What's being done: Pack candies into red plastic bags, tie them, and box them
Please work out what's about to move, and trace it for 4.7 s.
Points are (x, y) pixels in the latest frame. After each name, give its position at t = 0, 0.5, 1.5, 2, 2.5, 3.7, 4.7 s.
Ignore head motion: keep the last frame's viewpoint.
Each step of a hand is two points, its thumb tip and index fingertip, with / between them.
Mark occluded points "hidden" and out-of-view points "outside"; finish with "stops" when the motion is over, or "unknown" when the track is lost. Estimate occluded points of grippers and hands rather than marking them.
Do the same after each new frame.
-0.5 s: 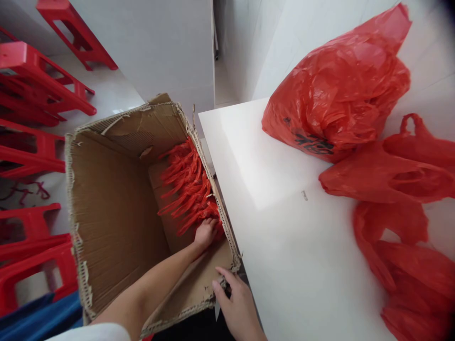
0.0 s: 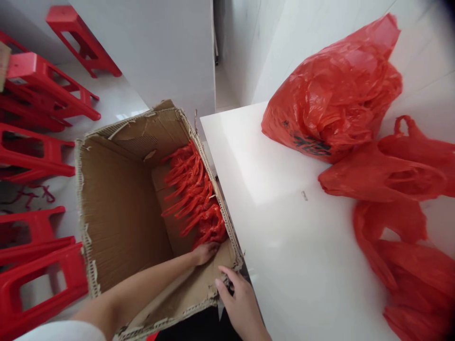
left hand: (218, 248)/(220, 245) (217, 248)/(219, 246) outside outside outside unknown
right hand: (220, 280)/(218, 267) (229, 295)/(226, 273) outside outside outside outside unknown

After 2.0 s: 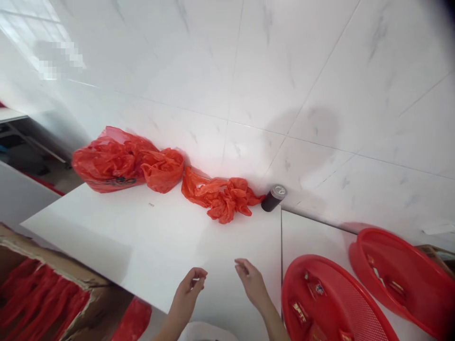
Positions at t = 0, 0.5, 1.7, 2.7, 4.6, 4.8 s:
red plastic bag: hidden (229, 204) (210, 259) (221, 288) (228, 280) (228, 276)
handful of red and gold wrapped candies: (309, 308) (309, 308) (309, 308) (309, 308) (274, 278) (272, 266)
left hand: (206, 277)/(206, 278) (185, 246)/(186, 249) (200, 278)/(210, 262) (199, 252)/(201, 256) (209, 257)/(212, 247) (214, 246)/(215, 244)
right hand: (238, 265)/(235, 263) (229, 208)/(231, 203) (211, 271)/(210, 256) (266, 299)/(256, 298) (272, 259)/(283, 249) (262, 284)/(267, 258)

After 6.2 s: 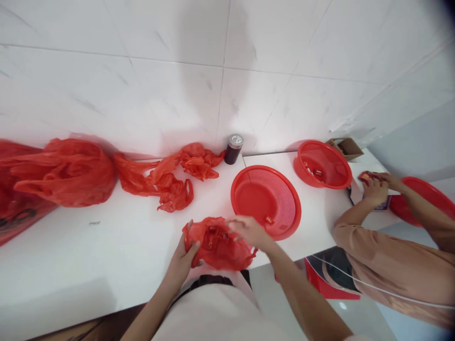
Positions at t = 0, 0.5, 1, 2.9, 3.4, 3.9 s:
red plastic bag: (219, 244) (202, 250) (193, 256) (186, 337) (174, 281) (164, 290)
handful of red and gold wrapped candies: (216, 240) (211, 238) (204, 241) hidden hidden hidden
small wrapped candy: (269, 220) (260, 215) (221, 242) hidden hidden hidden
left hand: (203, 238)/(191, 223) (184, 243)/(184, 240) (174, 251)/(175, 251) (185, 269)/(189, 268) unknown
right hand: (232, 222)/(226, 220) (255, 212)/(256, 214) (235, 238)/(236, 220) (193, 264)/(182, 259) (235, 240)/(234, 250) (201, 243)/(200, 249)

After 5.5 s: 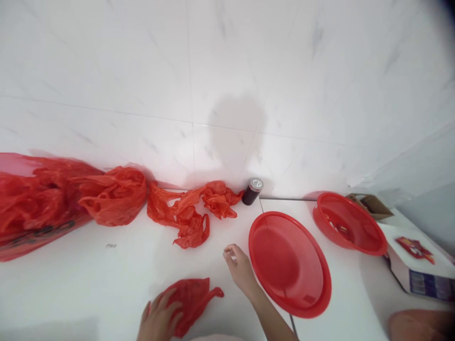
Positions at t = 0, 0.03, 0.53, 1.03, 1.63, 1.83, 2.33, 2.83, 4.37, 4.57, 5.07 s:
red plastic bag: (188, 301) (188, 303) (180, 296) (55, 293) stops
red plastic bag: (220, 199) (220, 199) (215, 199) (226, 199) (252, 222) (272, 229) (231, 275) (226, 297) (209, 286) (207, 283) (214, 279)
crumpled red plastic bag: hidden hidden hidden hidden hidden hidden hidden hidden (234, 186) (232, 196) (232, 196)
red plastic colander basket: (350, 224) (350, 224) (350, 224) (350, 224) (350, 224) (350, 224) (350, 224) (350, 224) (350, 224) (338, 285) (299, 264)
handful of red and white wrapped candies: hidden hidden (339, 225) (339, 225) (339, 225) (339, 225) (339, 225) (339, 225) (339, 225) (324, 270) (302, 261)
left hand: (174, 312)/(180, 303) (173, 310)/(178, 309) (157, 307)/(169, 292) (132, 264)/(115, 256) (212, 199)/(210, 198) (217, 194)/(200, 184) (195, 288)/(207, 278) (211, 309)/(217, 311) (186, 287)/(174, 278) (180, 286)/(165, 279) (186, 281)/(184, 282)
right hand: (227, 252)/(225, 253) (228, 248)/(226, 248) (219, 190)/(218, 185) (242, 184)/(240, 175) (292, 242)/(292, 242) (298, 242)/(299, 242) (285, 265)/(286, 262) (247, 303)/(232, 294) (237, 209)/(234, 200) (273, 251)/(279, 241) (268, 255)/(272, 243)

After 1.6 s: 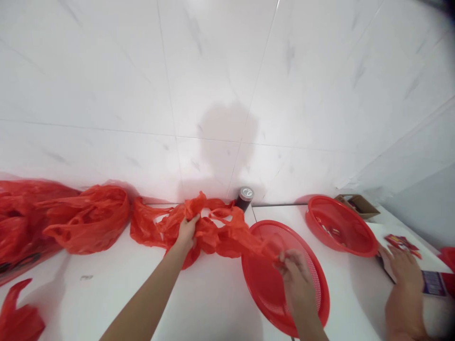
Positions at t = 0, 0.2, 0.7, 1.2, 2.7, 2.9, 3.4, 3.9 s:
red plastic bag: (242, 239) (263, 245) (219, 307) (211, 338) (199, 317) (197, 313) (205, 307) (206, 305)
crumpled red plastic bag: hidden hidden hidden hidden (224, 198) (223, 208) stops
red plastic colander basket: (341, 226) (341, 226) (341, 226) (341, 226) (341, 226) (336, 297) (296, 279) (283, 271)
handful of red and white wrapped candies: (333, 230) (333, 230) (333, 230) (333, 230) (333, 230) (321, 284) (298, 276) hidden
few small red and gold wrapped candies: hidden hidden hidden hidden hidden hidden (270, 247) (256, 268)
left hand: (201, 215)/(199, 213) (205, 210)/(187, 199) (181, 324)/(195, 310) outside (172, 321)/(160, 311) (165, 322)/(150, 313) (174, 313)/(172, 314) (186, 310)/(166, 297)
right hand: (284, 258)/(285, 258) (290, 258)/(291, 258) (277, 289)/(277, 286) outside/(219, 333) (226, 225)/(223, 215) (268, 266)/(274, 254) (263, 272)/(267, 257) unknown

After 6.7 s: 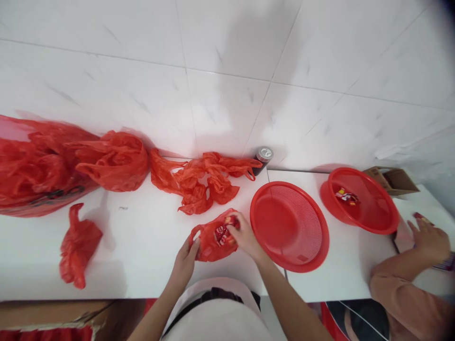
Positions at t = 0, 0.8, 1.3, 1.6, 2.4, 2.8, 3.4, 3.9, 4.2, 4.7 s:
red plastic bag: (215, 238) (185, 261) (196, 292) (189, 320) (190, 288) (186, 298) (214, 285) (201, 303) (207, 298) (207, 290)
left hand: (201, 238)/(203, 234) (145, 267)/(156, 263) (145, 292)/(149, 289) (205, 321)/(213, 294) (181, 295)/(190, 306) (177, 286)/(189, 280) (152, 309)/(168, 312) (188, 288)/(201, 266) (186, 290)/(200, 273) (157, 311)/(166, 326)
right hand: (232, 227)/(230, 217) (252, 231)/(252, 233) (255, 269)/(251, 268) outside (206, 272)/(190, 259) (197, 279)/(190, 258) (261, 241)/(254, 253) (213, 268)/(218, 271) (231, 251)/(236, 262) (247, 247)/(248, 257)

